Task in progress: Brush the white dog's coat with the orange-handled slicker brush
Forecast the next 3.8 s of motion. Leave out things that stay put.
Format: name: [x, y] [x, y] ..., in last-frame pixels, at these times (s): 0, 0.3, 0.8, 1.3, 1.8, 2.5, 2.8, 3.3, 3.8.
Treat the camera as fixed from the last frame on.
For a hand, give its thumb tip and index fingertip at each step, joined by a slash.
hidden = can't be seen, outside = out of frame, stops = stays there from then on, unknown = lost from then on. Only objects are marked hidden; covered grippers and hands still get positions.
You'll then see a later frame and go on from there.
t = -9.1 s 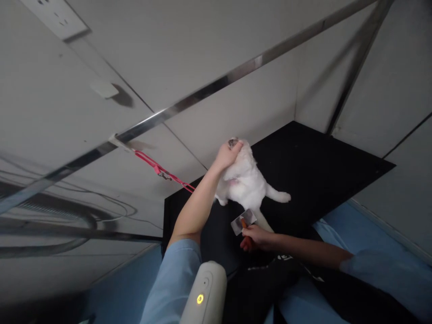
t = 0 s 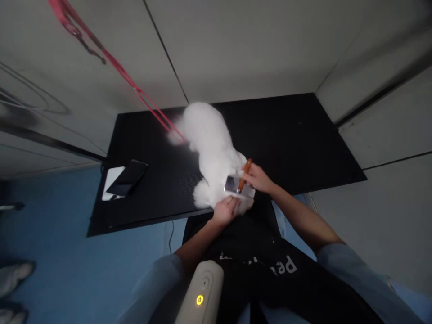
orange-handled slicker brush: [242, 184] [242, 189] [250, 184] [249, 176] [249, 168] [256, 188] [264, 184] [263, 176] [250, 176]
left hand: [237, 203]/[239, 205] [236, 205]/[234, 210] [232, 206]/[232, 212] [239, 207]/[238, 211] [242, 207]/[243, 205] [240, 206]/[243, 204] [238, 204]/[241, 203] [231, 202]/[233, 193] [235, 210]/[242, 203]
right hand: [245, 167]/[247, 165] [250, 171]/[252, 167] [254, 173]/[256, 169] unknown

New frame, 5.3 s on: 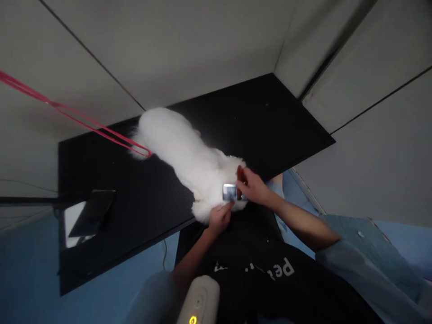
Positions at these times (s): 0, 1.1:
left hand: [228, 208]/[233, 204] [215, 196]/[207, 189]

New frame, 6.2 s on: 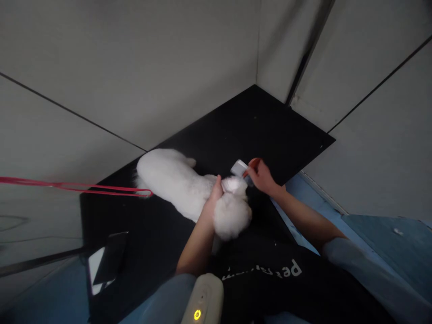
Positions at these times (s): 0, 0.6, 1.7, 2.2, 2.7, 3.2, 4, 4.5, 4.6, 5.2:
orange-handled slicker brush: [244, 171] [242, 188] [224, 199] [231, 181] [219, 240] [235, 220] [204, 219] [201, 226] [202, 215] [203, 238]
left hand: [220, 174]/[236, 183] [219, 172]/[231, 177] [238, 220]/[241, 214] unknown
right hand: [246, 170]/[247, 167] [245, 178]/[247, 177] [222, 178]/[225, 176] [229, 175]/[232, 177] [213, 228]/[213, 227] [235, 208]/[238, 205] [206, 212]/[212, 207] [202, 219]/[207, 212] [200, 218]/[205, 212] [206, 224]/[212, 218]

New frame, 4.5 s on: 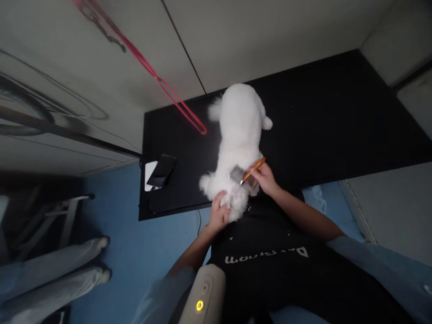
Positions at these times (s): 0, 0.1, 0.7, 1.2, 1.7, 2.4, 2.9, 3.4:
orange-handled slicker brush: [246, 176] [252, 166] [243, 186] [243, 193] [237, 183] [247, 169] [244, 176] hidden
left hand: [227, 209]/[229, 209] [228, 209]/[229, 210] [216, 197]/[218, 206] [215, 194]/[218, 203] [235, 207]/[234, 212] [229, 205]/[230, 210] [226, 206]/[227, 212] [224, 205]/[225, 213]
right hand: [251, 169]/[255, 167] [251, 167]/[255, 165] [252, 176]/[257, 174] [255, 183]/[258, 182] [239, 169]/[243, 164] [247, 169]/[250, 165] [246, 173]/[249, 170] unknown

